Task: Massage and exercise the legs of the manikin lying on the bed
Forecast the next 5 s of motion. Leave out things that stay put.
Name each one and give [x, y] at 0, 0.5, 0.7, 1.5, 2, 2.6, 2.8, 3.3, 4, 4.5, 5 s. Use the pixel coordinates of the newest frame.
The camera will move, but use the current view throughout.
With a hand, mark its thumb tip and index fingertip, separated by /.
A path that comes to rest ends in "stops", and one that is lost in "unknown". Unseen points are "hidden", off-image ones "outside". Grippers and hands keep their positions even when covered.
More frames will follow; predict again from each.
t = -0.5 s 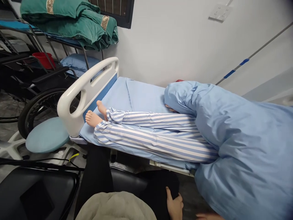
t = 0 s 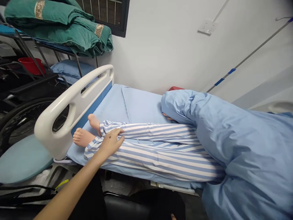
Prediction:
left hand: [124, 136]/[125, 132] [105, 130]/[108, 126] [111, 133]/[114, 124] unknown

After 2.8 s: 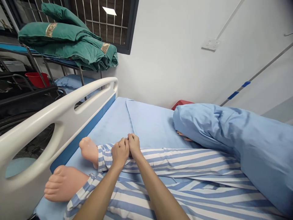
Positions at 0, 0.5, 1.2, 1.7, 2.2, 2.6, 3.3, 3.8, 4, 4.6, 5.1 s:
left hand: [126, 140]/[126, 144] [128, 140]/[128, 145] [135, 137]/[136, 145] [140, 140]/[140, 147] [151, 139]/[151, 146] [151, 140]/[152, 147] [162, 138]/[163, 146] [165, 143]/[164, 150] [173, 140]/[172, 147] [187, 141]/[186, 148] [123, 138]/[122, 146]
right hand: [130, 134]/[129, 140] [132, 138]/[133, 147] [139, 134]/[140, 142] [146, 139]/[147, 148] [157, 135]/[156, 143] [155, 136]/[158, 144] [167, 137]/[166, 145] [174, 139]/[173, 147] [178, 140]/[175, 147] [187, 141]/[185, 148] [139, 134]/[137, 143]

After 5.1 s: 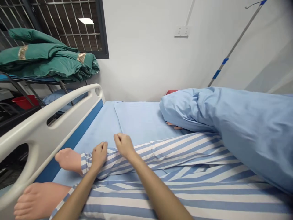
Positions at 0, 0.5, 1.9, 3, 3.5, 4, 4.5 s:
left hand: [105, 143]/[104, 150] [114, 137]/[114, 145] [163, 137]/[162, 144] [108, 145]/[108, 150] [121, 141]/[119, 150] [133, 139]/[132, 147] [148, 137]/[148, 144]
right hand: [117, 136]/[117, 144] [118, 138]/[118, 147] [170, 129]/[169, 137] [107, 142]/[106, 151] [125, 138]/[127, 148] [135, 137]/[137, 146] [151, 135]/[153, 143]

